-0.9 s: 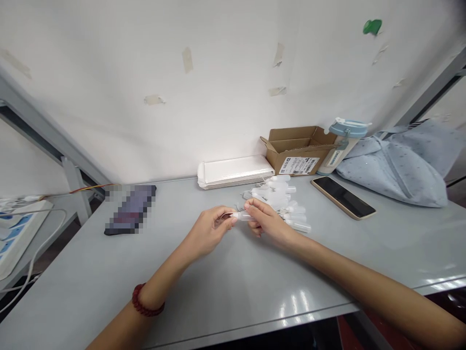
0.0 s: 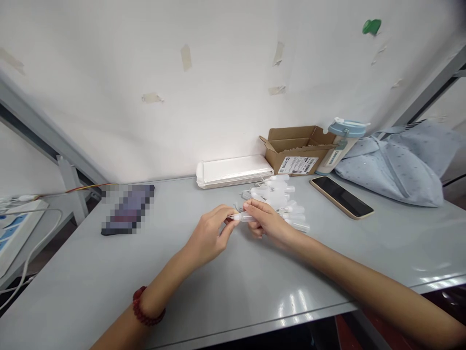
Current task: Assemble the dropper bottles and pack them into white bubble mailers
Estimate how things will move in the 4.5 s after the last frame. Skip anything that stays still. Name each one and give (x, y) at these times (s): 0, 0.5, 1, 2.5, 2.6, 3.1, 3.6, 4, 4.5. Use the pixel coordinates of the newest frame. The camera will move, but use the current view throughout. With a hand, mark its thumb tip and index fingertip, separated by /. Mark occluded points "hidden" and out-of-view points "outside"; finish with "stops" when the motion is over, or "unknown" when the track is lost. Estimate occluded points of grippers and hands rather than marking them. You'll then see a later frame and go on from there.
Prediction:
small clear dropper bottle with white cap: (242, 217) (240, 211) (241, 215) (256, 194) (256, 196) (254, 200) stops
left hand: (237, 221)/(244, 221) (232, 208)/(235, 224) (238, 218)/(235, 235) (239, 216)/(240, 218) stops
right hand: (243, 203)/(249, 213) (241, 210)/(236, 210) (244, 206)/(256, 221) (259, 190)/(259, 193) (259, 191)/(259, 195) (256, 193)/(256, 198) stops

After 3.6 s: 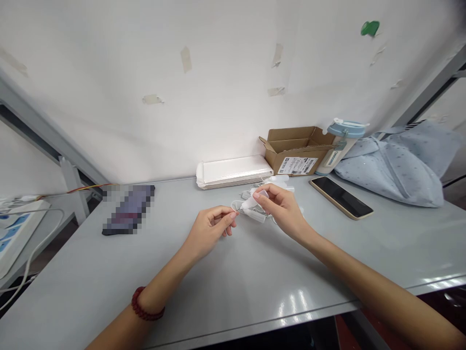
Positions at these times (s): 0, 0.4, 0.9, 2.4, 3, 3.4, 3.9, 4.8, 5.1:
small clear dropper bottle with white cap: (253, 200) (254, 202) (255, 202) (254, 208) (253, 209) (252, 209) (253, 210) (256, 205) (256, 206)
left hand: (236, 213)/(240, 221) (237, 213)/(240, 220) (237, 214)/(241, 220) (239, 219)/(240, 228) (237, 218)/(237, 231) (243, 222)/(242, 219) (238, 222)/(240, 230) (242, 226)/(243, 220) (238, 219)/(237, 229)
right hand: (255, 193)/(255, 199) (254, 194)/(255, 201) (255, 194)/(256, 201) (250, 202)/(251, 207) (248, 206)/(250, 208) (251, 205)/(252, 205) (252, 206)/(253, 210) (256, 199)/(256, 203) (253, 202)/(254, 206)

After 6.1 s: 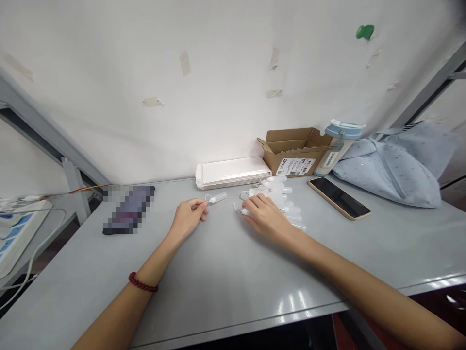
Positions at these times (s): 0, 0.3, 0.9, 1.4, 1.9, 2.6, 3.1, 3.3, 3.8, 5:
small clear dropper bottle with white cap: (249, 212) (248, 213) (245, 213) (245, 214) (244, 215) (244, 217) (241, 221) (241, 222) (241, 220) (222, 206)
left hand: (210, 203)/(209, 207) (202, 204)/(202, 196) (223, 212)/(226, 208) (228, 211)/(229, 221) (229, 211)/(230, 221) (230, 214)/(230, 224) (232, 219)/(232, 229) (233, 221)/(233, 230) (244, 237)/(236, 234) (208, 211)/(206, 219)
right hand: (247, 214)/(244, 210) (252, 217)/(247, 215) (246, 211)/(241, 208) (246, 212)/(241, 209) (245, 213)/(240, 212) (244, 214)/(239, 211) (240, 217)/(237, 215) (241, 218)/(238, 216) (240, 216)/(238, 214) (255, 201)/(256, 196)

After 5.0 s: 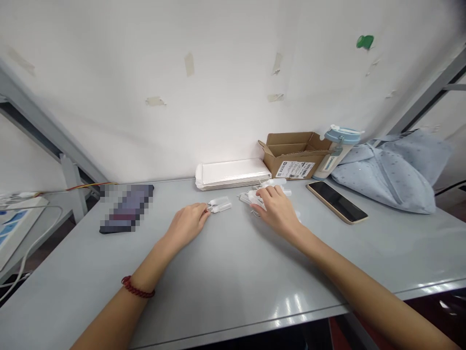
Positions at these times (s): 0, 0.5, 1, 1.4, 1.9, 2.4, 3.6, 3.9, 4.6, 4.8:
small clear dropper bottle with white cap: (256, 195) (256, 196) (251, 199) (243, 206) (241, 208) (241, 209) (240, 215) (240, 216) (239, 218) (241, 212)
left hand: (207, 212)/(205, 220) (205, 205)/(204, 204) (223, 210)/(222, 207) (221, 205)/(224, 209) (224, 210)/(227, 214) (225, 211)/(228, 216) (229, 219)/(231, 227) (229, 220)/(231, 228) (231, 221)/(230, 230) (223, 207)/(229, 217)
right hand: (254, 203)/(256, 198) (256, 207)/(256, 201) (254, 197)/(251, 198) (248, 203)/(243, 204) (247, 204)/(242, 207) (248, 204)/(243, 208) (244, 212)/(238, 212) (243, 213)/(237, 213) (242, 215)/(236, 214) (243, 209)/(239, 211)

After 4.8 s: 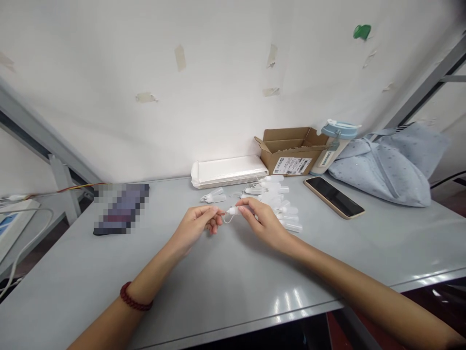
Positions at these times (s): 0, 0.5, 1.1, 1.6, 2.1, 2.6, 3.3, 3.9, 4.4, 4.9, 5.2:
small clear dropper bottle with white cap: (237, 210) (235, 215) (220, 204) (214, 200) stops
small clear dropper bottle with white cap: (241, 207) (241, 207) (241, 207) (240, 209) (241, 211) (237, 199) (236, 204) (236, 205) (232, 211) (229, 202) (211, 188)
left hand: (219, 206)/(226, 215) (225, 216)/(222, 228) (210, 206)/(207, 215) (204, 204)/(200, 213) (202, 199)/(201, 208) (221, 207)/(224, 210) (219, 208)/(222, 212) (220, 210)/(222, 214) (219, 211)/(220, 220) (217, 205)/(217, 213) (200, 193)/(199, 189)
right hand: (240, 207)/(236, 209) (239, 212)/(234, 214) (243, 212)/(234, 201) (247, 213)/(234, 210) (245, 214)/(228, 207) (246, 200)/(243, 195) (244, 205)/(239, 199) (244, 205)/(239, 200) (243, 213)/(232, 206) (241, 210)/(232, 198) (250, 203)/(247, 201)

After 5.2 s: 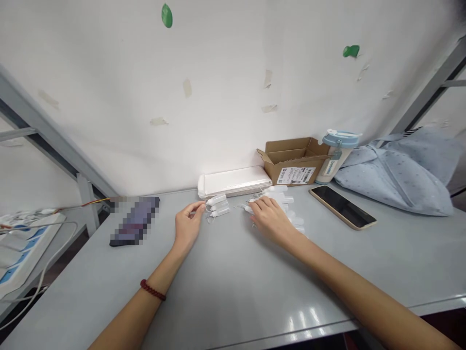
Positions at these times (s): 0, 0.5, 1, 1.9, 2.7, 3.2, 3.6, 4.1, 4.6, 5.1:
small clear dropper bottle with white cap: (252, 209) (251, 208) (250, 204) (245, 212) (241, 216) (240, 218) (240, 216) (240, 222) stops
left hand: (205, 205)/(205, 201) (215, 213)/(216, 198) (220, 209)/(226, 200) (212, 214)/(216, 204) (227, 217)/(230, 223) (225, 218)/(227, 225) (226, 219)/(227, 226) (225, 223)/(230, 230) (229, 227)/(232, 237) (228, 223)/(233, 226)
right hand: (254, 214)/(251, 212) (257, 214)/(253, 213) (255, 209)/(250, 203) (251, 215)/(247, 209) (250, 216)/(242, 213) (248, 218)/(242, 214) (248, 217)/(241, 213) (248, 221)/(239, 219) stops

